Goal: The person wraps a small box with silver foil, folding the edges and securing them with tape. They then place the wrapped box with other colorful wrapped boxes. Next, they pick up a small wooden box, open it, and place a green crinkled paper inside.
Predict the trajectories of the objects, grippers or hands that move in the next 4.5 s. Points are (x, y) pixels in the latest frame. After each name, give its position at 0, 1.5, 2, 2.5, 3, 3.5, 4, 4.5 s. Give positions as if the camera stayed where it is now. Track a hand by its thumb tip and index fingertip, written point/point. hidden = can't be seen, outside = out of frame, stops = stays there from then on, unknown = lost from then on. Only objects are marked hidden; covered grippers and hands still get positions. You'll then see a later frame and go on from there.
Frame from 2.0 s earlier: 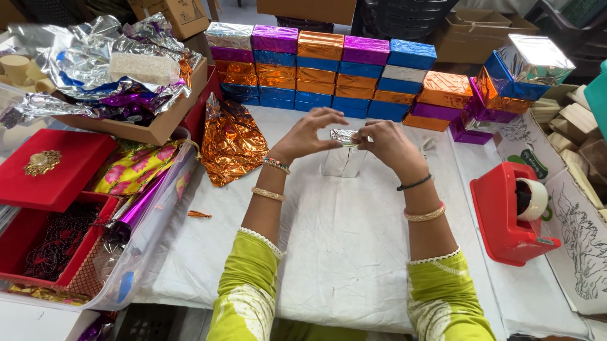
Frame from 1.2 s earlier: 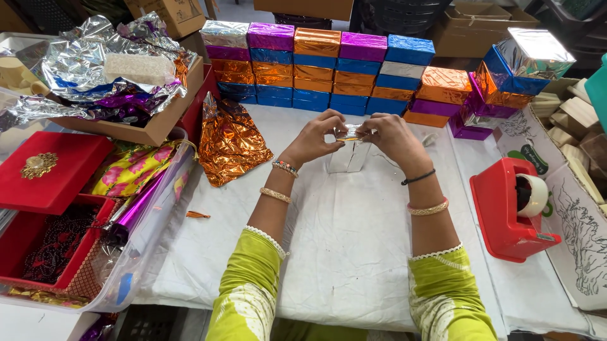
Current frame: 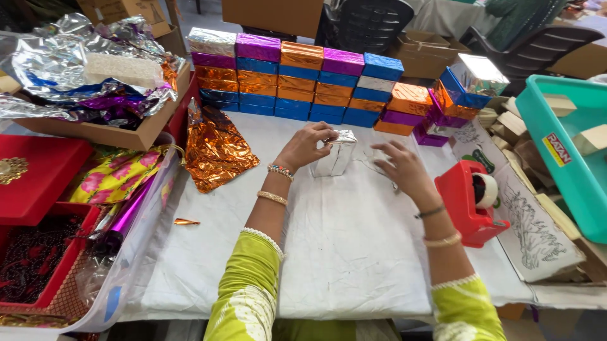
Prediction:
piece of clear tape: hidden (496, 213) (498, 216) (497, 225) (443, 197) (390, 168) (338, 140) (340, 140)
right hand: (373, 161)/(374, 146) (510, 215)/(508, 216) (510, 222)/(513, 222) (503, 230)/(511, 233) (488, 241)/(492, 243) (391, 159)/(394, 160) (341, 131)/(345, 132) (341, 136)/(352, 123)

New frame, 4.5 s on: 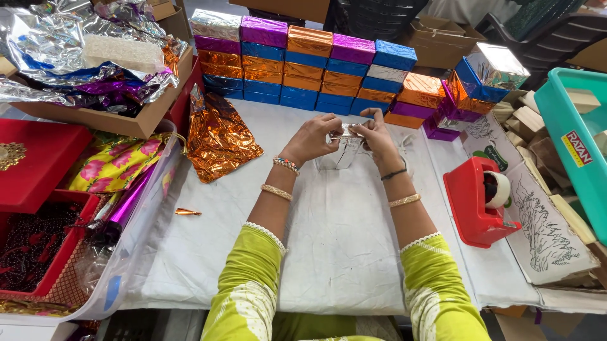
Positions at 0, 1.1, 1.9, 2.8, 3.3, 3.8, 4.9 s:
silver foil-wrapped box: (340, 148) (350, 155) (348, 151) (341, 156) (328, 147) (332, 136) (428, 84)
left hand: (337, 140)/(336, 133) (327, 137)/(325, 132) (337, 134)/(327, 121) (326, 137)/(326, 143) (308, 129)/(309, 134) (304, 122)/(306, 127) (314, 138)/(315, 139)
right hand: (350, 128)/(362, 114) (380, 127)/(361, 134) (376, 123)/(358, 132) (365, 138)/(351, 141) (345, 140)/(339, 143) (351, 134)/(348, 135) (447, 84)/(450, 92)

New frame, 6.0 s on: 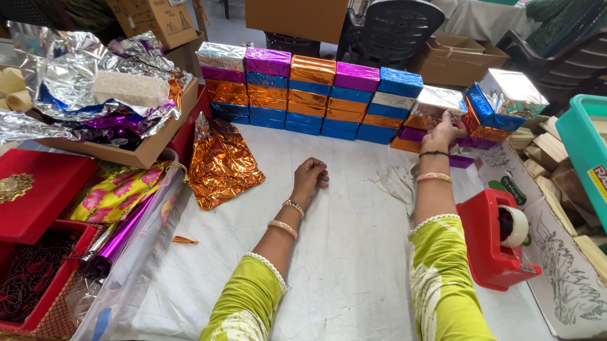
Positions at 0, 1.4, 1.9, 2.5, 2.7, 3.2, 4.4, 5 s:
pale striped wooden block: hidden hidden (573, 153) (446, 174) (502, 158) hidden hidden hidden
left hand: (322, 166)/(325, 167) (326, 165)/(327, 166) (326, 164)/(327, 165) (334, 165)/(334, 167) stops
right hand: (449, 111)/(457, 118) (553, 200)/(558, 181) (575, 162)/(593, 153) (455, 169)/(459, 158) (499, 164)/(514, 152) (571, 191)/(568, 187) (571, 241)/(570, 221) (552, 163)/(549, 152)

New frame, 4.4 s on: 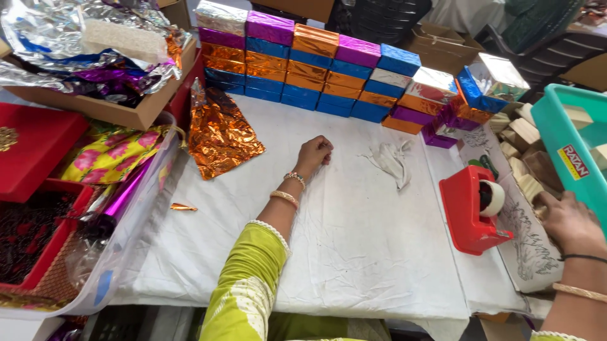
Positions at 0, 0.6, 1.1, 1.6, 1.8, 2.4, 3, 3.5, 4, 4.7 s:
brown wooden box with hinged lid: hidden hidden hidden (539, 118) (514, 110) (337, 144) (338, 150) (340, 151) (351, 148) (358, 119)
white cloth rag: (390, 163) (390, 163) (390, 163) (390, 163) (390, 163) (390, 163) (366, 149) (360, 129) (368, 168) (362, 159)
left hand: (331, 148)/(332, 149) (328, 146)/(329, 148) (326, 143)/(327, 146) (328, 143)/(328, 146) (329, 141)/(329, 145) (316, 132)/(314, 129) (332, 169)/(326, 124) (343, 173)/(334, 120) (348, 169)/(343, 117) (354, 138)/(333, 115)
right hand: (539, 220)/(539, 202) (528, 150)/(526, 140) (530, 145)/(536, 139) (547, 122)/(556, 107) (524, 110)/(541, 94) (322, 167)/(320, 153) (366, 137)/(365, 133) (354, 146)/(353, 133) (371, 136)/(362, 136) (379, 132)/(353, 128)

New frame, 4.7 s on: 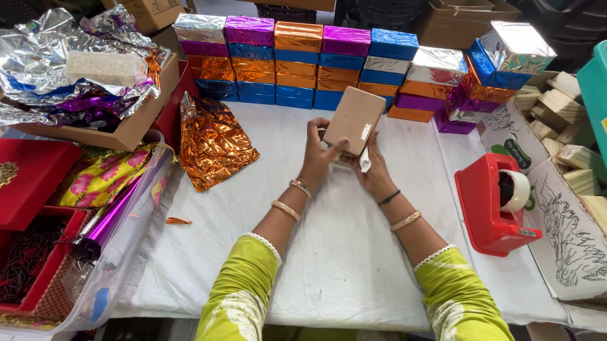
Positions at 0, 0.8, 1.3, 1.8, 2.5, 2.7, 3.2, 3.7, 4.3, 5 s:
brown wooden box with hinged lid: (354, 121) (346, 154) (345, 159) (345, 159) (346, 160) (347, 160) (347, 160) (350, 160) (350, 155) (336, 152)
white cloth rag: (363, 162) (375, 172) hidden hidden hidden hidden hidden (376, 142) stops
left hand: (349, 142)/(327, 119) (334, 137)/(332, 130) (335, 143)/(332, 133) (337, 142)/(333, 133) (339, 143)/(334, 133) (340, 144)/(335, 133) (339, 144)/(334, 134) (339, 144)/(335, 134) (334, 139)/(328, 133) (318, 142)/(309, 138)
right hand: (378, 133)/(352, 130) (359, 149)/(360, 154) (361, 150)/(357, 145) (362, 152)/(362, 149) (362, 154)/(362, 149) (365, 158)/(362, 150) (363, 156)/(361, 150) (363, 152)/(359, 146) (406, 145)/(402, 145) (452, 151)/(453, 151)

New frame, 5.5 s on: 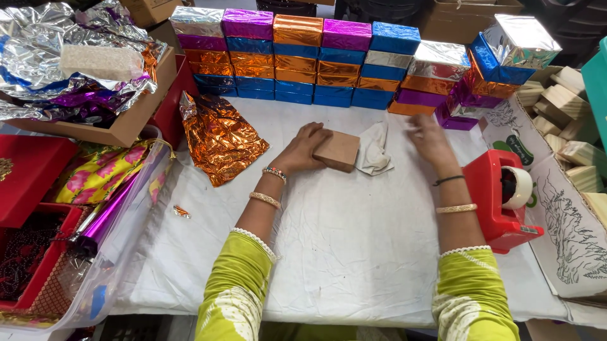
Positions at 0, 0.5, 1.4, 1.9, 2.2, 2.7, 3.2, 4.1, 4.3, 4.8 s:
brown wooden box with hinged lid: (336, 150) (339, 153) (338, 146) (339, 158) (346, 154) (345, 156) (351, 151) (330, 142) (333, 144) (331, 148)
white cloth rag: (375, 150) (375, 150) (375, 150) (375, 150) (375, 150) (375, 150) (375, 150) (375, 150) (373, 142) (368, 124)
left hand: (326, 169)/(332, 134) (328, 174)/(334, 138) (319, 135)/(327, 120) (344, 166)/(349, 129) (338, 171)/(343, 132) (338, 173)/(345, 135) (344, 172)/(356, 131) (302, 131)/(317, 118) (317, 133)/(321, 119) (315, 135)/(319, 113)
right hand: (407, 134)/(410, 122) (348, 177)/(347, 133) (351, 143)/(353, 125) (346, 170)/(347, 125) (350, 174)/(348, 132) (351, 178)/(349, 134) (352, 177)/(352, 134) (345, 167)/(350, 153) (360, 166)/(361, 138) (374, 131)/(379, 123)

